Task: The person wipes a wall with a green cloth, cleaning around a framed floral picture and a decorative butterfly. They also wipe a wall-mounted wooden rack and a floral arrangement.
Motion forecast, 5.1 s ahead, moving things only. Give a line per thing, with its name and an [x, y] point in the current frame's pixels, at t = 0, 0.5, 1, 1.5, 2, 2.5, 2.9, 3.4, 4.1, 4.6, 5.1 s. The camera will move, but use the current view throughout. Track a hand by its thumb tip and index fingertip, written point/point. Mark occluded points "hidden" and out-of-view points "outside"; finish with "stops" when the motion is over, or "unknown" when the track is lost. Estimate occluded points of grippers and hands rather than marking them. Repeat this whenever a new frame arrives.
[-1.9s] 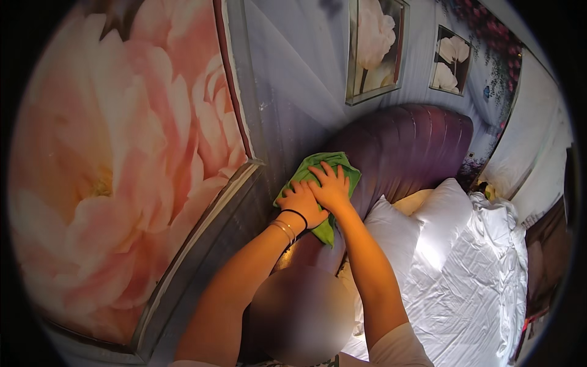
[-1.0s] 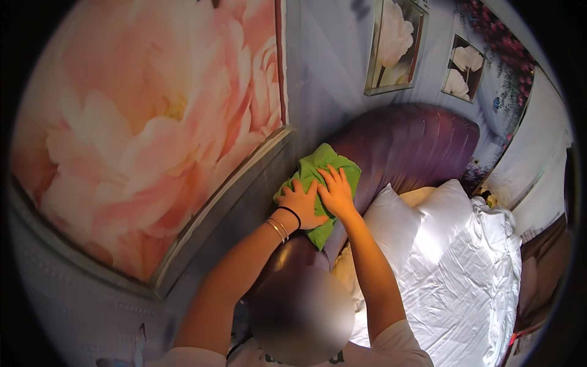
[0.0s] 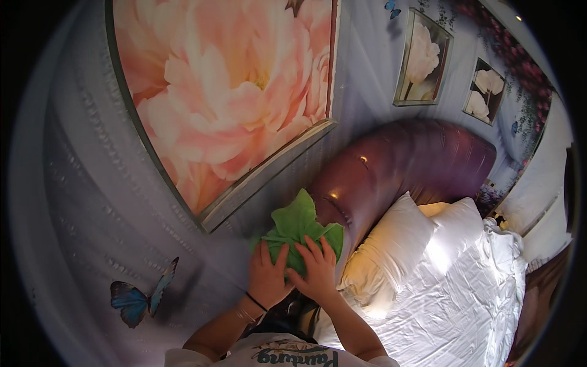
green cloth: [299, 231] [311, 225] [320, 214] [311, 223] [301, 229] [297, 234] [299, 232] [295, 233] [320, 197] [332, 179] [346, 168]
left hand: [296, 275]/[287, 245] [315, 255]/[306, 217] [324, 233]/[313, 198] [302, 274]/[292, 241] [298, 262]/[272, 235] [298, 261]/[261, 240] [300, 265]/[286, 249] [294, 264]/[282, 237] [331, 225]/[318, 201] [314, 214]/[301, 197] [347, 190]/[335, 168]
right hand: [290, 269]/[299, 243] [310, 232]/[317, 211] [319, 210]/[326, 195] [304, 258]/[315, 237] [286, 255]/[296, 231] [290, 260]/[294, 241] [295, 258]/[299, 243] [289, 249]/[295, 226] [331, 174]/[333, 168] [330, 172]/[331, 167] [343, 170]/[346, 165]

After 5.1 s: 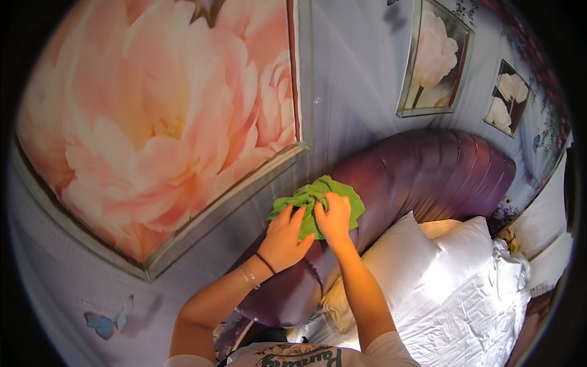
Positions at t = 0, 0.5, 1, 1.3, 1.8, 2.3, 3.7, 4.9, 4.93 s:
green cloth: [317, 204] [343, 99] [340, 127] [343, 136] [345, 140] [314, 164] [283, 184] [152, 307] [147, 305]
left hand: [310, 236]/[300, 208] [332, 215]/[328, 190] [336, 213]/[335, 188] [335, 212]/[335, 191] [337, 210]/[336, 189] [334, 215]/[336, 198] [265, 282]/[250, 256] [189, 328]/[177, 315] [181, 325]/[167, 313]
right hand: [317, 203]/[323, 196] [317, 111]/[321, 94] [321, 121]/[340, 110] [329, 124]/[343, 126] [342, 121]/[355, 130] [317, 143]/[312, 150] [288, 168]/[293, 175] [155, 311]/[152, 287] [153, 309]/[150, 285]

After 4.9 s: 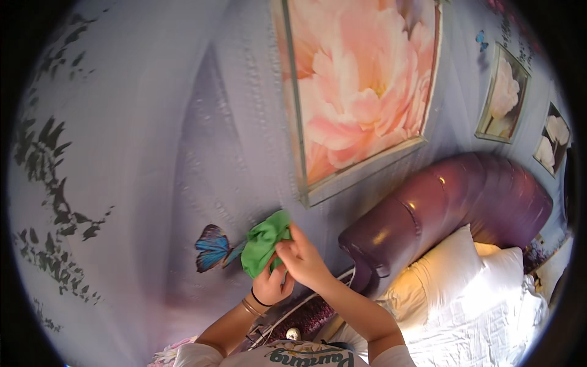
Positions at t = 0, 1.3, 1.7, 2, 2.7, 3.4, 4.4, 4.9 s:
green cloth: [265, 243] [303, 128] [328, 121] [352, 74] [335, 106] [367, 110] [317, 92] [364, 87]
left hand: [292, 272]/[289, 254] [315, 130]/[326, 102] [348, 134]/[361, 109] [379, 89]/[379, 59] [359, 109]/[361, 79] [389, 113]/[386, 93] [315, 155]/[308, 126] [312, 153]/[303, 127]
right hand: [277, 247]/[280, 222] [337, 209]/[338, 191] [339, 213]/[339, 196] [339, 215]/[338, 201] [346, 211]/[345, 202] [381, 172]/[386, 146] [289, 109]/[283, 79] [333, 88]/[345, 66]

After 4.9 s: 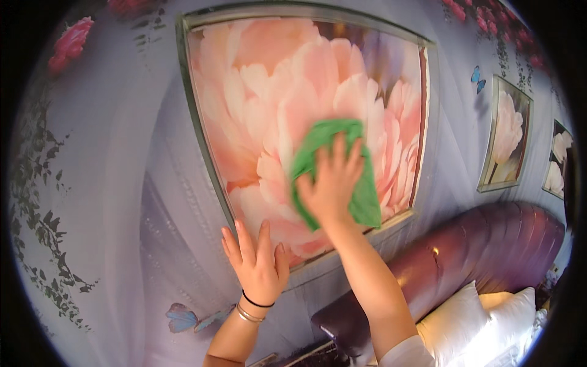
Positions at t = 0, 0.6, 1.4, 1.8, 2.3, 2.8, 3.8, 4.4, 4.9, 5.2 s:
green cloth: [336, 172] [330, 213] [372, 196] [363, 156] [369, 158] [397, 197] [404, 216] [376, 245] [357, 254] [387, 234]
left hand: [273, 248]/[261, 225] [269, 251]/[258, 227] [336, 230]/[335, 200] [338, 235]/[330, 200] stops
right hand: [302, 176]/[316, 150] [302, 215]/[315, 193] [352, 188]/[371, 171] [339, 157]/[355, 130] [346, 150]/[364, 124] [389, 179]/[406, 174] [399, 219]/[400, 214] [374, 245]/[378, 233] [351, 257]/[369, 242] [387, 230]/[403, 219]

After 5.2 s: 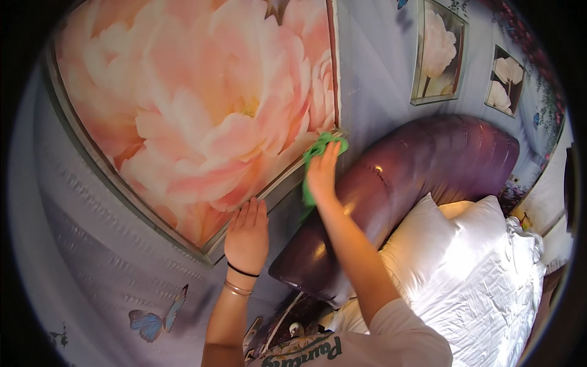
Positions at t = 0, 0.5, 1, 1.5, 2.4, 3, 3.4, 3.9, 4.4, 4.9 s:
green cloth: [321, 161] [304, 176] [248, 229] [288, 196] [229, 247] [208, 239] [142, 186] [174, 208] [224, 255] [281, 200]
left hand: [265, 219]/[261, 201] [266, 218]/[263, 203] [216, 266]/[194, 255] [217, 266]/[199, 252] [211, 274]/[204, 261] [212, 276]/[209, 267] [210, 272]/[202, 256] [209, 278]/[197, 264] [207, 283]/[193, 271] [222, 281]/[210, 268]
right hand: [319, 156]/[335, 141] [295, 180]/[299, 165] [252, 250]/[239, 230] [280, 218]/[276, 201] [223, 261]/[207, 261] [212, 254]/[192, 247] [145, 194]/[111, 174] [175, 226]/[151, 212] [223, 269]/[209, 265] [282, 210]/[279, 190]

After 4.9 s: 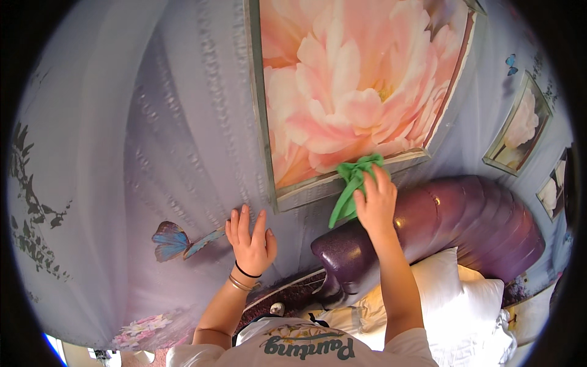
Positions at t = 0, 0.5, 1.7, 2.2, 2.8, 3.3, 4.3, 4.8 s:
green cloth: [357, 183] [313, 189] [374, 174] [417, 165] [344, 193] [394, 177] [275, 225] [197, 167]
left hand: [266, 232]/[264, 214] [317, 229]/[313, 203] [310, 215]/[309, 194] [313, 212]/[312, 193] [299, 220]/[307, 199] [252, 234]/[241, 217] [247, 237]/[241, 221] [209, 249]/[199, 234]
right hand: [353, 193]/[360, 174] [303, 217]/[303, 200] [376, 173]/[396, 167] [416, 159]/[421, 152] [348, 190]/[359, 186] [406, 168]/[392, 153] [252, 244]/[252, 224] [185, 197]/[176, 183]

